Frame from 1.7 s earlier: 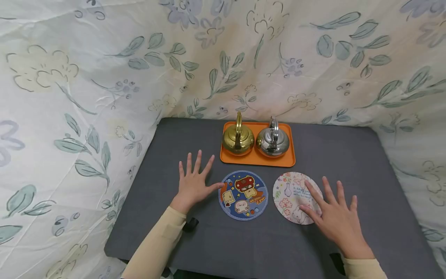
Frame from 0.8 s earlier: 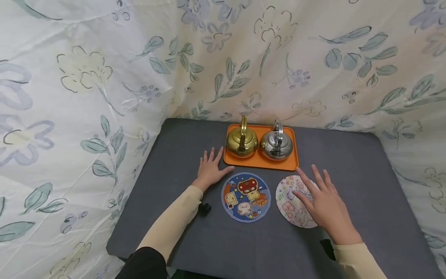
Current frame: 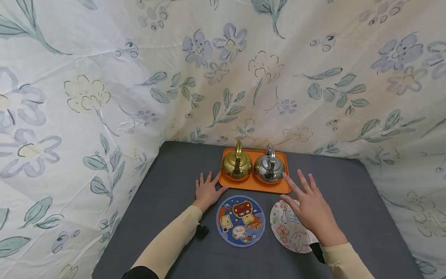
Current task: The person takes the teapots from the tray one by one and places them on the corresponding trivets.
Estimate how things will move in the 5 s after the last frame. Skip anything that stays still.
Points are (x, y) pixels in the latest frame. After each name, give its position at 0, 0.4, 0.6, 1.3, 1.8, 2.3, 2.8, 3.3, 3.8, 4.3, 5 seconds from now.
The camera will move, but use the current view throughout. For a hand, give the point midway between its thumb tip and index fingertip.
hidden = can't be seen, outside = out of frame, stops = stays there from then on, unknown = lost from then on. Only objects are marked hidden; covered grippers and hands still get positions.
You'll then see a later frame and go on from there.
right hand: (285, 186) (274, 170) (267, 161) (254, 154) (246, 150) (241, 151) (236, 156) (241, 151) (242, 151) (244, 156) (246, 155)

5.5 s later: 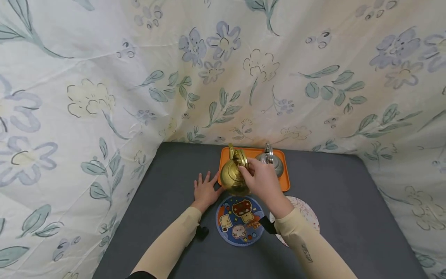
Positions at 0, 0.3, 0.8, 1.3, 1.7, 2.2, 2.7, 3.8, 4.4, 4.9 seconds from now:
gold teapot: (236, 176) (236, 184) (235, 191) (238, 198) (238, 202) (238, 206) (238, 211) (240, 214) stops
right hand: (242, 165) (243, 173) (240, 183) (243, 190) (243, 196) (241, 200) (240, 206) (242, 206) (252, 187) (264, 163)

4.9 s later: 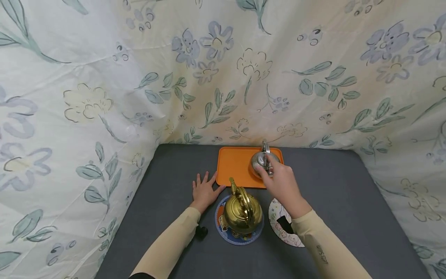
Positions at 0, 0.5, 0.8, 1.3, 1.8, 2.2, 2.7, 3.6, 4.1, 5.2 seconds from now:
silver teapot: (265, 164) (265, 164) (265, 164) (265, 164) (264, 163) (263, 166) (264, 162) (266, 165) (272, 168) (281, 186)
right hand: (263, 161) (269, 152) (270, 149) (270, 147) (268, 148) (264, 157) (266, 154) (269, 153) (277, 155) (290, 178)

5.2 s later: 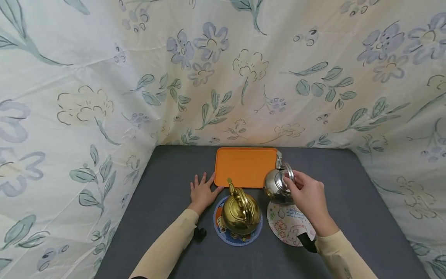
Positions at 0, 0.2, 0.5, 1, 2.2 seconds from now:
silver teapot: (280, 186) (283, 190) (287, 200) (293, 212) (294, 218)
right hand: (289, 177) (292, 182) (297, 192) (303, 205) (303, 211)

